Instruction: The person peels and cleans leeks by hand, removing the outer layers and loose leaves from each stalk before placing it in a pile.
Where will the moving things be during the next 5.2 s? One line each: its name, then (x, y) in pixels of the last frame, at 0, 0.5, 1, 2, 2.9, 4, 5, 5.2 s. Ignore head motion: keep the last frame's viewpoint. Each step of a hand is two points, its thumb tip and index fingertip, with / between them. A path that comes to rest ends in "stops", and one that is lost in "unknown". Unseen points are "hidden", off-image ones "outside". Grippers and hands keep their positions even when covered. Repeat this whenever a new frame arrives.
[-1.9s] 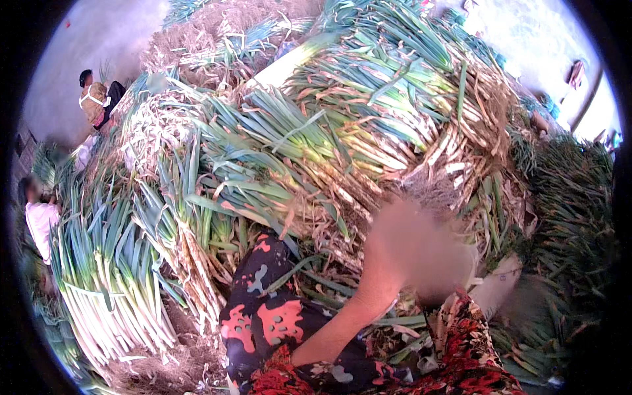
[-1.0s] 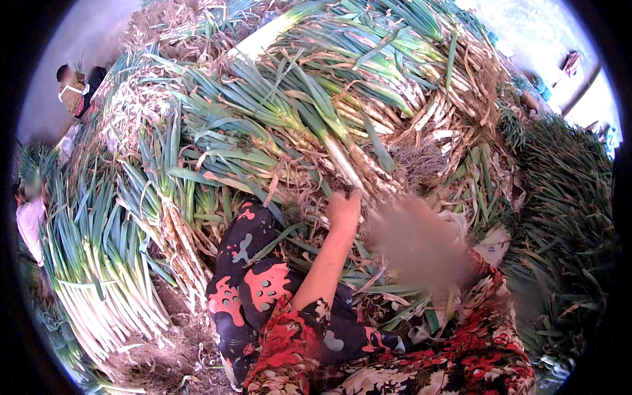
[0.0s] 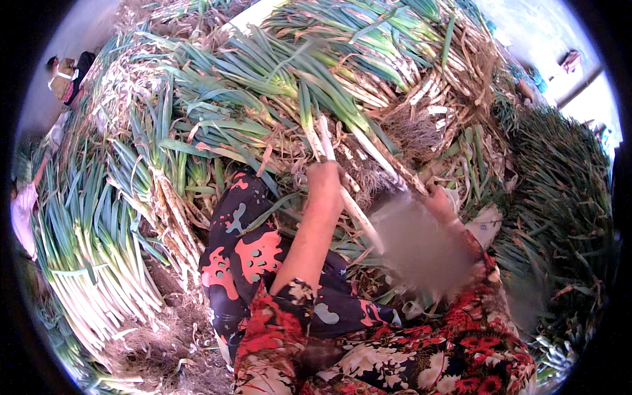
small bunch of thin leeks: (331, 133) (342, 144) (331, 149) (338, 152) (357, 166) (335, 185) (122, 197) (149, 205)
left hand: (335, 169)/(332, 166) (363, 163)/(362, 162) (338, 153)/(343, 161) (412, 209)/(415, 215) (348, 178)/(331, 168) (346, 191)/(347, 166) (136, 203)/(133, 209) (168, 224)/(152, 222)
right hand: (413, 193)/(418, 191) (408, 216)/(403, 218) (421, 207)/(413, 213) (393, 194)/(389, 196) (416, 268)/(414, 263) (387, 298)/(389, 271) (356, 212)/(362, 203) (360, 196)/(369, 192)

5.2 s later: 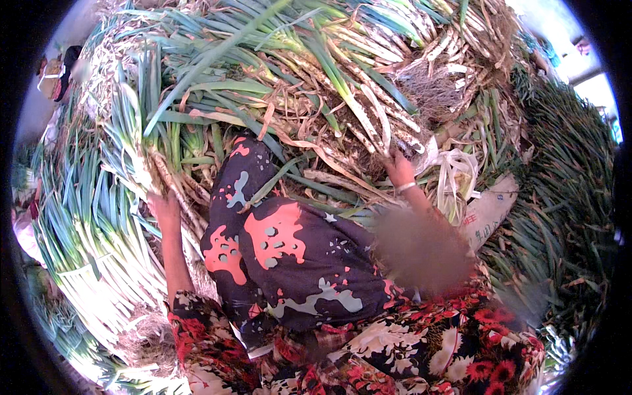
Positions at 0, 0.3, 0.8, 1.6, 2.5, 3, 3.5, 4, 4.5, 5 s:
slender leek with a loose leaf: (351, 99) (356, 84) (54, 177) (145, 182) (153, 168) hidden hidden hidden hidden hidden
thin dirty leek: hidden hidden (366, 59) (347, 59) (65, 146) (152, 174) (150, 181) stops
long thick leek: hidden hidden hidden hidden (338, 81) (323, 78) (391, 176) (413, 157) (378, 172) (358, 140)
left hand: (171, 194)/(154, 194) (181, 179)/(160, 173) (66, 179)/(83, 136) (161, 188)/(143, 179) (72, 158)/(61, 145) (157, 197)/(145, 181) (226, 143)/(215, 127) (407, 75)/(387, 63) (347, 77)/(347, 69) (314, 55)/(320, 54)
right hand: (380, 157)/(389, 153) (411, 143)/(404, 147) (222, 292)/(211, 247) (405, 104)/(394, 124) (332, 145)/(327, 138) (346, 105)/(359, 111) (423, 258)/(420, 254) (408, 260)/(410, 244) (379, 147)/(375, 136) (425, 251)/(430, 240)

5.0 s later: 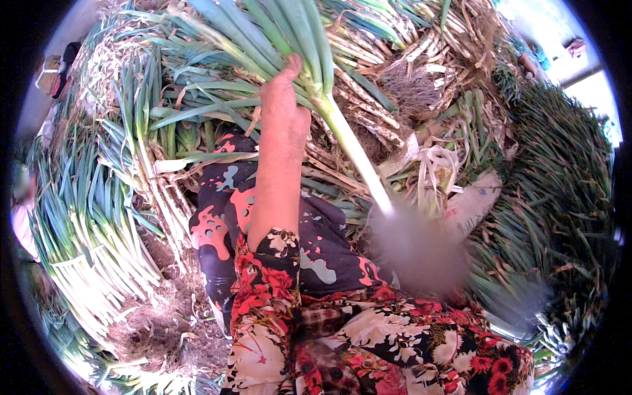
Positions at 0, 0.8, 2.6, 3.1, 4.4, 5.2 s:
long thick leek: (341, 133) (343, 162) (352, 140) (355, 138) (351, 153) (342, 156)
left hand: (300, 55)/(307, 56) (326, 72)/(322, 68) (312, 52)/(324, 49) (284, 50)/(311, 61) (301, 59)/(296, 66) (308, 69)/(299, 70)
right hand: (410, 247)/(415, 237) (339, 138)/(345, 133) (421, 278)/(423, 276) (391, 251)/(395, 235) (399, 245)/(408, 229) (385, 246)/(392, 240)

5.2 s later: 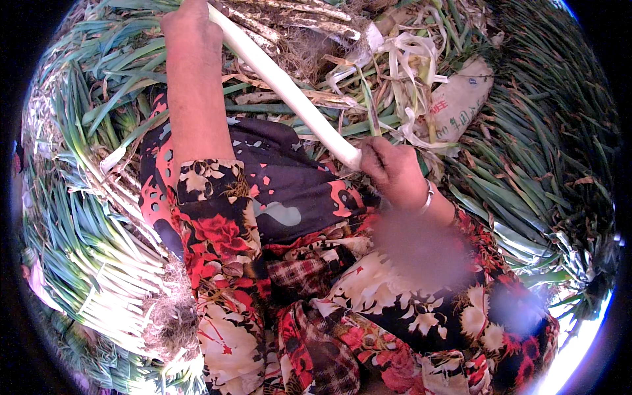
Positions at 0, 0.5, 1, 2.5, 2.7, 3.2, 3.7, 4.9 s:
long thick leek: (262, 64) (260, 60) (257, 62) (261, 62) (262, 62) (259, 61) (259, 62) (244, 33)
left hand: outside outside outside/(197, 3) outside outside outside outside (145, 4)/outside
right hand: (359, 160)/(367, 151) (347, 157)/(359, 141) (347, 156)/(354, 145) (367, 169)/(368, 164) (361, 164)/(369, 159) (354, 162)/(368, 157) (369, 159)/(369, 155) (390, 144)/(388, 123)

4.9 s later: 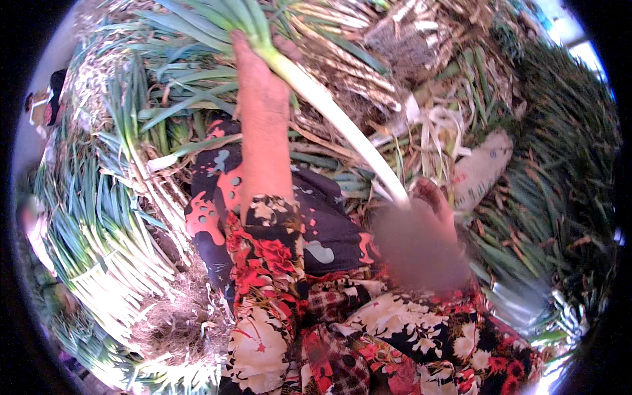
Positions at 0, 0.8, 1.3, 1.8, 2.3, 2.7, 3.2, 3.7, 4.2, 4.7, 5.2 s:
long thick leek: (316, 97) (37, 195) (135, 392) (141, 361) hidden hidden hidden hidden hidden hidden hidden
thick leek with broad leaves: hidden hidden hidden hidden (243, 59) (307, 33) (317, 24) (487, 73) (334, 112) (324, 117) (321, 122)
left hand: (231, 36)/(271, 31) (138, 214)/(106, 207) (142, 369)/(145, 369) (171, 329)/(168, 330) (170, 101)/(192, 103) (339, 59)/(349, 68) (301, 56)/(309, 63) (350, 43)/(346, 42) (288, 39)/(304, 35) (267, 34)/(290, 28) (273, 37)/(294, 35)
right hand: (411, 205)/(413, 187) (250, 214)/(231, 173) (211, 172)/(206, 160) (305, 149)/(310, 148) (349, 122)/(349, 119) (356, 68)/(366, 67) (373, 124)/(377, 132) (412, 237)/(414, 225) (367, 125)/(366, 122) (370, 137)/(369, 125) (422, 38)/(421, 30)

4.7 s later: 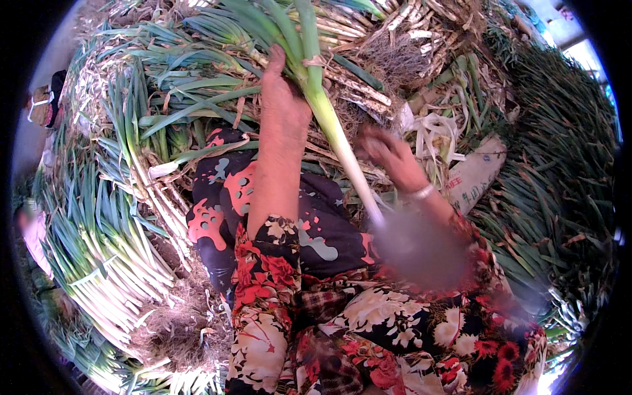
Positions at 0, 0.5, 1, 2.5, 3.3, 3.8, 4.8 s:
thick leek with broad leaves: (331, 128) (328, 132) (323, 137) (330, 138) (320, 115) (306, 112) (318, 114)
left hand: (277, 44)/(298, 39) (282, 47)/(302, 45) (280, 49)/(300, 44) (299, 58)/(300, 48) (249, 46)/(247, 45) (285, 54)/(308, 70) (316, 73)/(319, 89)
right hand: (372, 147)/(371, 135) (425, 52)/(424, 44) (438, 26)/(432, 22) (319, 93)/(320, 93) (424, 219)/(425, 203) (379, 162)/(369, 166) (399, 152)/(389, 157)

